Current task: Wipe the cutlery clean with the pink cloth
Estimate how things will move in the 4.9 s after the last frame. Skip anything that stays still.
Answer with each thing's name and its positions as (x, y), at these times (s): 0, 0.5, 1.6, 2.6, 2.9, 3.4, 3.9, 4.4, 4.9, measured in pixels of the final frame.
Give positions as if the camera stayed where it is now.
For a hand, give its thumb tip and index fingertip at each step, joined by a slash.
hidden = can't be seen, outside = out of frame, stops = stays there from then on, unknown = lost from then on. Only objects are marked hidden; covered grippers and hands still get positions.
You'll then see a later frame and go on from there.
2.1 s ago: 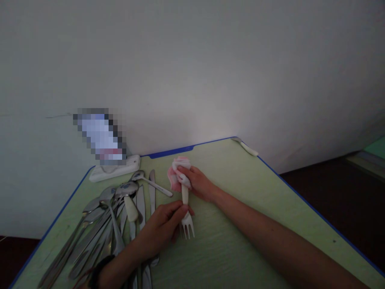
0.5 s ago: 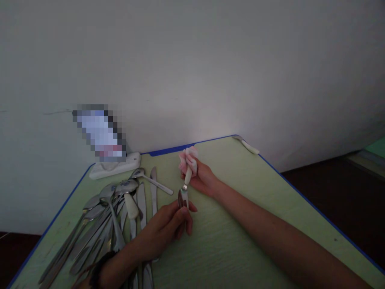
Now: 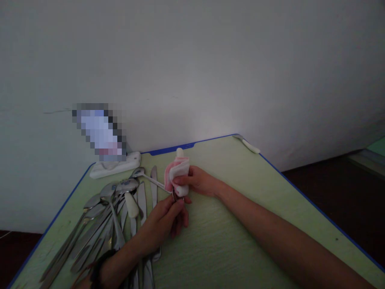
pink and white cloth: (177, 176) (183, 163) (183, 164) stops
left hand: (185, 197)/(189, 204) (184, 199)/(188, 208) (187, 213)/(196, 218) (188, 206)/(196, 217) (185, 207)/(195, 214) (188, 210)/(197, 216) (186, 212)/(197, 217) (185, 215)/(197, 217) (183, 211)/(197, 216)
right hand: (175, 181)/(173, 184) (188, 152)/(184, 161) (184, 154)/(182, 165) stops

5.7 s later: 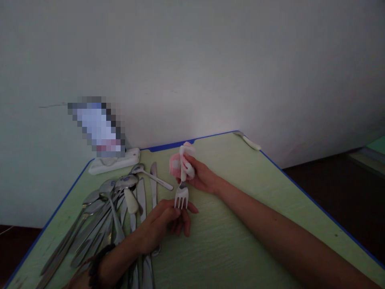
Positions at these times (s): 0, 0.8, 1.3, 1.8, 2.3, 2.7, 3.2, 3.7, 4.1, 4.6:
small fork with cream handle: (183, 179) (182, 178) (182, 179) (182, 175) (180, 176) (177, 175) (173, 175) (186, 178) (183, 170) (171, 164)
pink and white cloth: (182, 161) (181, 162) (181, 162) (182, 160) (180, 163) (182, 161) (173, 170) (188, 151) (194, 152) (193, 150)
left hand: (183, 207)/(196, 212) (187, 208)/(195, 211) (188, 203)/(197, 212) (185, 199)/(197, 204) (188, 200)/(197, 205) (174, 185)/(189, 200) (173, 185)/(180, 202) (182, 196)/(178, 221) (163, 178)/(162, 201) (156, 176)/(155, 195)
right hand: (183, 152)/(181, 163) (183, 153)/(180, 163) (182, 153)/(180, 164) (184, 152)/(181, 163) (181, 158)/(179, 168) (182, 160)/(180, 167) (168, 180)/(168, 178) (191, 145)/(186, 151) (199, 141)/(190, 151) (202, 141)/(192, 149)

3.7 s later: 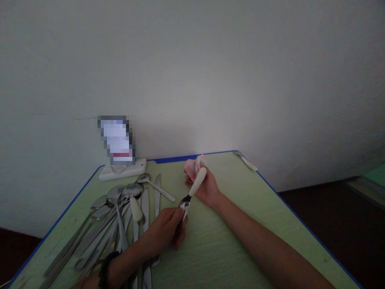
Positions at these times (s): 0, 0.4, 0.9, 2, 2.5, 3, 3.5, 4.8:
small fork with cream handle: (192, 191) (190, 184) (181, 178) (174, 191) (172, 191) (177, 195) (177, 190) (183, 190)
pink and white cloth: (195, 168) (199, 169) (199, 168) (191, 175) (190, 172) (187, 175) (183, 174) (187, 176)
left hand: (189, 207)/(183, 229) (173, 190)/(171, 211) (167, 187)/(166, 204) (179, 194)/(181, 187) (175, 190)/(179, 191) (178, 192)/(185, 196) (178, 192)/(182, 195) (188, 202)/(190, 193)
right hand: (198, 163)/(192, 167) (204, 160)/(197, 168) (206, 160)/(198, 166) (191, 177)/(192, 181) (193, 167)/(192, 166) (191, 167)/(184, 167) (196, 164)/(185, 166) (187, 171)/(184, 173)

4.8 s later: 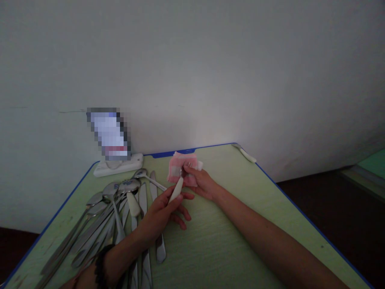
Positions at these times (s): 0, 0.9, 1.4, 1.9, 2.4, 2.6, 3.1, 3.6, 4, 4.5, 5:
small fork with cream handle: (180, 183) (183, 179) (185, 188) (187, 190) (186, 189) (185, 187) (187, 187) (187, 186) (186, 184) (187, 187) (182, 176)
pink and white cloth: (183, 169) (184, 169) (183, 170) (183, 168) (183, 167) (183, 168) (184, 167) (185, 164) (184, 166) (187, 164) (187, 162)
left hand: (185, 196)/(188, 187) (190, 201)/(190, 195) (191, 205)/(196, 206) (195, 216)/(195, 213) (193, 213)/(194, 211) (192, 207)/(195, 206) (193, 211)/(195, 210) (192, 208)/(196, 210) (192, 205)/(196, 208) (193, 210)/(196, 215) (182, 191)/(186, 192)
right hand: (184, 164)/(181, 166) (181, 167)/(179, 166) (181, 175)/(181, 171) (186, 158)/(179, 164) (193, 156)/(179, 159) (190, 156)/(179, 161) (195, 155)/(180, 160) (198, 155)/(183, 158) (196, 156)/(181, 159) (199, 155)/(184, 157) (205, 153)/(187, 154)

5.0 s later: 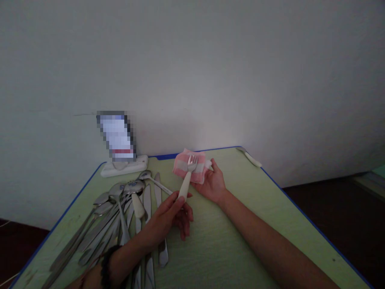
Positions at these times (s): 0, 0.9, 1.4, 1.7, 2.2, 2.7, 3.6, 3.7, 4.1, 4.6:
small fork with cream handle: (187, 180) (187, 185) (188, 183) (189, 187) (189, 180) (184, 182) (182, 184) (182, 185) (183, 190) (184, 193)
pink and white cloth: (191, 166) (184, 171) (188, 170) (189, 172) (192, 168) (183, 170) (189, 166) (189, 166) (183, 174) (184, 175)
left hand: (187, 195)/(190, 197) (192, 201)/(198, 204) (192, 199)/(197, 199) (196, 205)/(198, 209) (186, 193)/(188, 190) (185, 195)/(189, 199) (186, 202)/(182, 204) (186, 202)/(182, 205) (188, 210)/(185, 212) (190, 215)/(186, 216)
right hand: (209, 157)/(192, 158) (187, 169)/(185, 165) (187, 164)/(185, 168) (187, 164)/(185, 172) (200, 153)/(189, 159) (185, 167)/(183, 166) (197, 157)/(192, 158) (197, 156)/(191, 159) (183, 170)/(182, 171) (183, 169)/(183, 175)

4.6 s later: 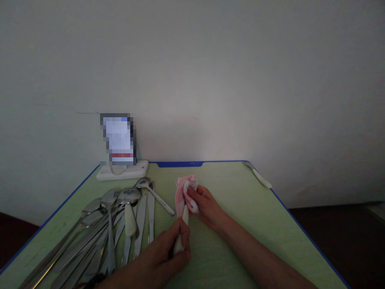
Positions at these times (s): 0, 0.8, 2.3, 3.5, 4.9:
small fork with cream handle: (185, 218) (187, 213) (187, 209) (189, 210) (188, 203)
pink and white cloth: (186, 195) (193, 190) (188, 189) (191, 190) (196, 181)
left hand: (189, 250)/(185, 251) (186, 251)/(198, 227) (193, 239)/(194, 247) (192, 242)/(199, 254) (188, 227)/(195, 236)
right hand: (186, 188)/(185, 194) (201, 172)/(189, 178) (188, 185)/(188, 180) (195, 175)/(185, 180) (201, 181)/(196, 176)

